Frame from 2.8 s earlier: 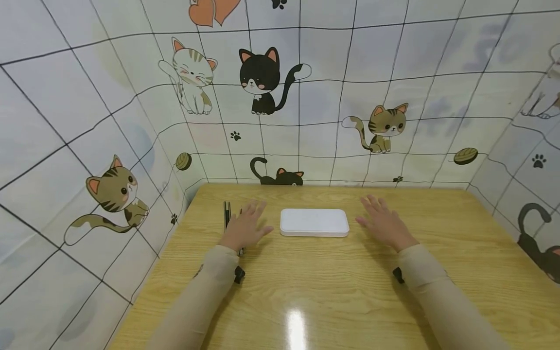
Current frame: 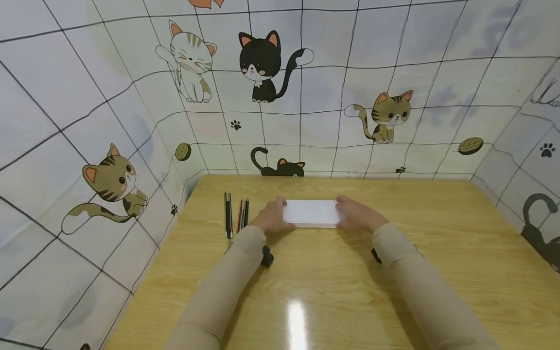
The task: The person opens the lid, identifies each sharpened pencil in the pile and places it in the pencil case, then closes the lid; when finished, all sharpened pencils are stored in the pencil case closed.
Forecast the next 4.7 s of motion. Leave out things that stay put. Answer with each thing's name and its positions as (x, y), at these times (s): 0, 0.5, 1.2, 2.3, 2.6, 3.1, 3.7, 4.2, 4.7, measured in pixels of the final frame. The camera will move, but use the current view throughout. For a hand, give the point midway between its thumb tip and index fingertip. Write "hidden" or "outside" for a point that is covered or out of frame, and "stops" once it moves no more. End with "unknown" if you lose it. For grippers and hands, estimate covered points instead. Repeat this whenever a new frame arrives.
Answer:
right hand: (340, 217) (340, 215) (338, 214) stops

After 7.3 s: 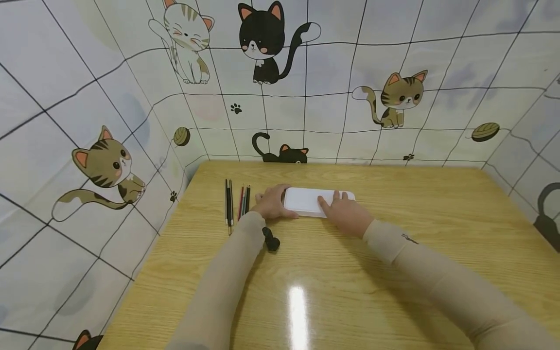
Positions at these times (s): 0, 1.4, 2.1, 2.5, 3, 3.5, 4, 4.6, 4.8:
right hand: (333, 208) (338, 204) (341, 199) (344, 191) (346, 183) (347, 171) (346, 165) (351, 159) (354, 157)

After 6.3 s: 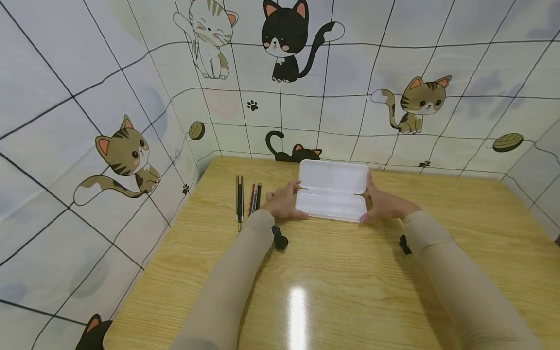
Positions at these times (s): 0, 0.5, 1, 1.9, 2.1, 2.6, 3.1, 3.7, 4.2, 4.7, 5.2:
left hand: (309, 199) (309, 197) (310, 198) (310, 198) (310, 198) (307, 196) (282, 186) (271, 185) (273, 186) (273, 188) (277, 200)

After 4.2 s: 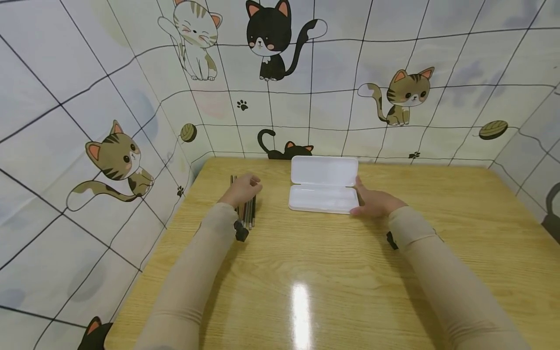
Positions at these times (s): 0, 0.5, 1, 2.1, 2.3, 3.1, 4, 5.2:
left hand: (265, 184) (266, 186) (270, 197) (269, 185) (266, 191) (265, 198) (266, 193) (267, 189)

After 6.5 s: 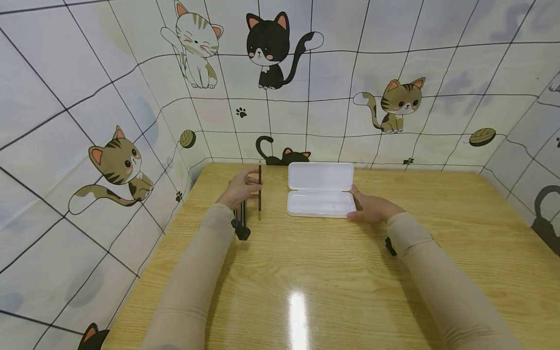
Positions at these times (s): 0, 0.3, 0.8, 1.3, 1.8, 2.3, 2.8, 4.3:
dark pencil: (260, 190) (260, 187) (261, 184) (265, 182) (267, 180) (271, 178) (273, 176) (281, 174)
left hand: (264, 177) (264, 175) (265, 173) (269, 171) (271, 170) (276, 169) (277, 168) (285, 167)

